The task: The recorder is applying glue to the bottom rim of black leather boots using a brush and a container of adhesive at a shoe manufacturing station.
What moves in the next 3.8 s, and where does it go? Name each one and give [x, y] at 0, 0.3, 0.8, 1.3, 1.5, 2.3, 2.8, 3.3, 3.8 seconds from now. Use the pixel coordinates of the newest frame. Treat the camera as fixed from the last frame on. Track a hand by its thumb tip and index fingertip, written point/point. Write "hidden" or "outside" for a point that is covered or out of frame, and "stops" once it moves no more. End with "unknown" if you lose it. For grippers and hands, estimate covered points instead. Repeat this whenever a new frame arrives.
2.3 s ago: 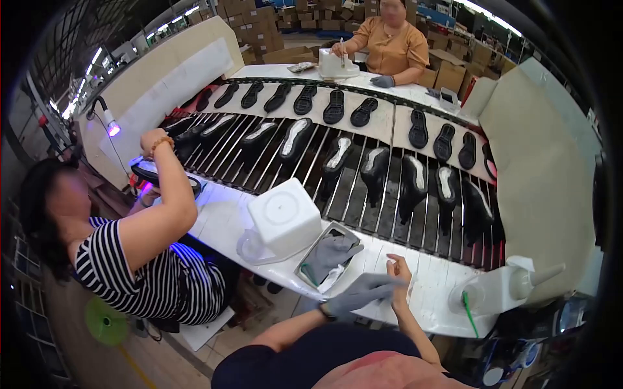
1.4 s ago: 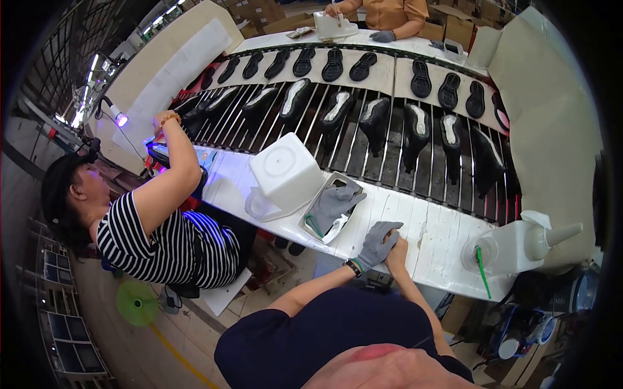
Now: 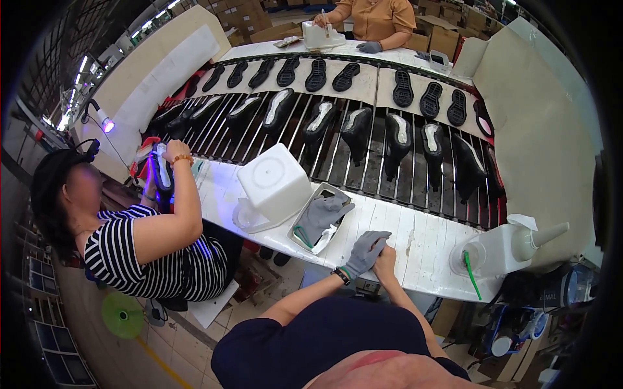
left hand: [382, 241]/[387, 235] [370, 233]/[376, 222] [375, 236]/[379, 224] [378, 236]/[381, 225] [379, 236]/[379, 223] [383, 239]/[385, 228] [357, 201]/[323, 173] [290, 262]/[317, 253] [398, 259]/[392, 262]
right hand: [370, 246]/[372, 248] [381, 234]/[383, 241] [339, 327]/[300, 364] [434, 155]/[433, 149] [371, 216]/[369, 191] [410, 224]/[393, 232] [408, 239]/[397, 229] [408, 240]/[401, 233] [410, 245]/[402, 236]

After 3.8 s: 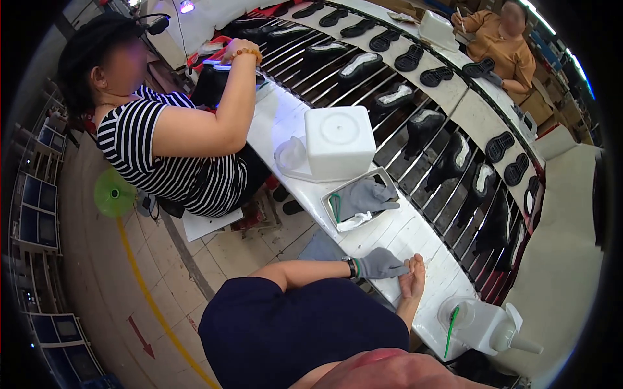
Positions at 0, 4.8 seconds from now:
left hand: [401, 272]/[393, 271] outside
right hand: [418, 267]/[416, 255] outside

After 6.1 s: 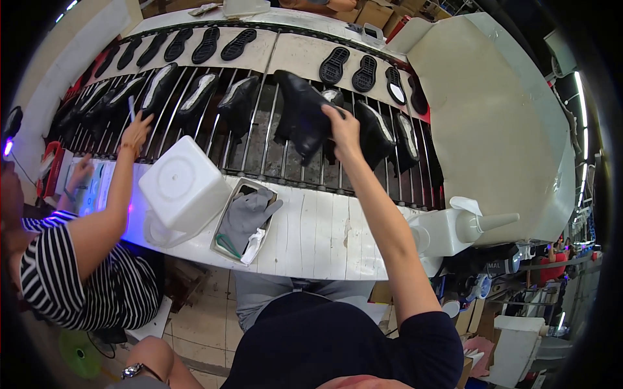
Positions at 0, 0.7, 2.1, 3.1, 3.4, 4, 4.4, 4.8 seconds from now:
black leather boot: [305, 115] [372, 256] [321, 267] [337, 271] [339, 270] [337, 272] stops
green glue brush: [410, 250] [410, 250] [360, 255] [356, 235] [361, 223] [354, 244] [345, 304] [355, 270]
right hand: [324, 109]/[328, 108] [400, 278]/[382, 239] [370, 265]/[369, 259] [365, 247]/[367, 249] [368, 235]/[370, 238] [364, 253]/[366, 257] [355, 308]/[359, 303] [364, 279]/[366, 277]

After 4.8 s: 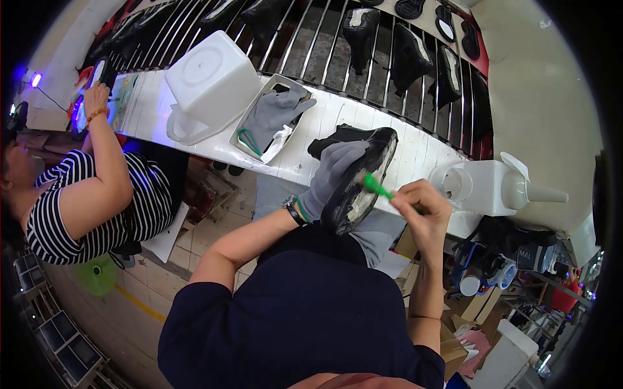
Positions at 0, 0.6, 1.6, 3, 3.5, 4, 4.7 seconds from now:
black leather boot: [358, 177] [345, 182] [371, 151] [352, 145] [348, 141] [340, 159] [379, 161]
green glue brush: [385, 193] [405, 189] [398, 158] [454, 166] [449, 193] [458, 187] [421, 166]
left hand: [370, 185]/[363, 152] [356, 211]/[372, 153] [346, 183]/[379, 153] [335, 176]/[354, 125] [330, 122]/[340, 117] [322, 122]/[346, 128] [376, 137]/[377, 115]
right hand: [392, 201]/[395, 199] [407, 196]/[413, 191] [421, 162]/[433, 156] [461, 179]/[467, 176] [451, 204]/[453, 208] [460, 193]/[452, 187] [427, 177]/[434, 169]

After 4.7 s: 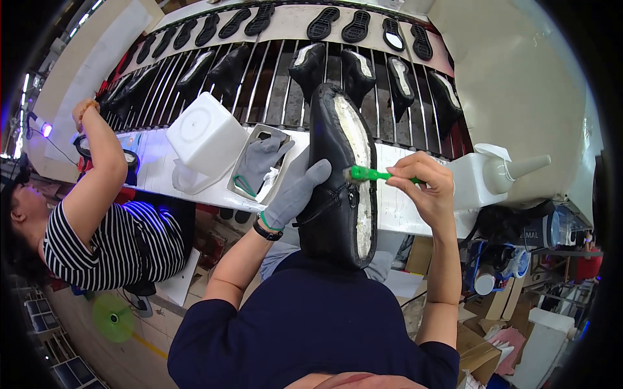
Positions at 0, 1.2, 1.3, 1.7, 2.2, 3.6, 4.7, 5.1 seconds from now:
black leather boot: [341, 180] [330, 182] [329, 182] [323, 174] [321, 171] [324, 233] [329, 166] [306, 170]
green glue brush: [380, 175] [373, 137] [374, 143] [372, 182] [369, 174] [369, 191] [366, 140] [427, 173]
left hand: [329, 160]/[335, 141] [332, 169]/[334, 147] [330, 166]/[334, 146] [318, 153]/[324, 143] [316, 145]/[322, 142] [354, 240]/[368, 224] [312, 135]/[329, 138] [278, 144]/[310, 142]
right hand: [388, 183]/[391, 175] [382, 143]/[389, 138] [384, 149]/[390, 142] [381, 185]/[384, 178] [379, 178]/[382, 171] [369, 198]/[370, 188] [373, 146]/[382, 144] [437, 187]/[439, 182]

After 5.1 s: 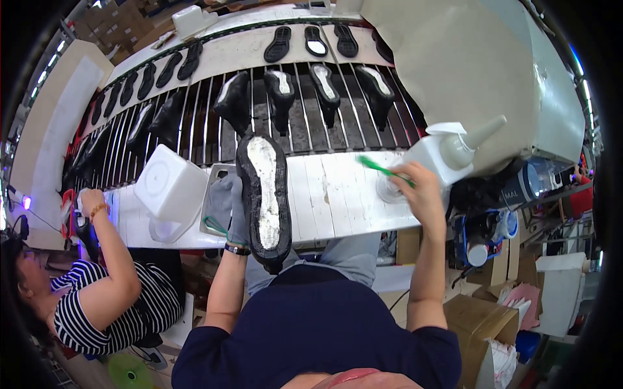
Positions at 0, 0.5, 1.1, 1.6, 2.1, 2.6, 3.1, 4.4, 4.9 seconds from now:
black leather boot: [264, 199] [266, 184] [202, 110] [194, 111] [181, 117] stops
black leather boot: [279, 95] [279, 95] [279, 95] [279, 95] [279, 95] [290, 95] [285, 183] [266, 219] [290, 226]
green glue brush: [385, 170] [408, 193] [408, 193] [408, 193] [408, 193] hidden hidden [407, 199] [324, 210]
left hand: [234, 181]/[264, 171] [233, 170]/[252, 160] [194, 223]/[210, 228] [212, 230]/[217, 240] [211, 233]/[217, 239] [213, 236]/[221, 239] [305, 195]/[299, 166] [290, 227]/[274, 206] [269, 214]/[294, 200]
right hand: [395, 182]/[397, 176] [352, 245]/[341, 202] [235, 107]/[233, 102] [190, 135]/[207, 111] [254, 92]/[276, 61] [297, 82]/[309, 69] [341, 208]/[336, 142] [407, 209]/[409, 205] [328, 215]/[328, 210]

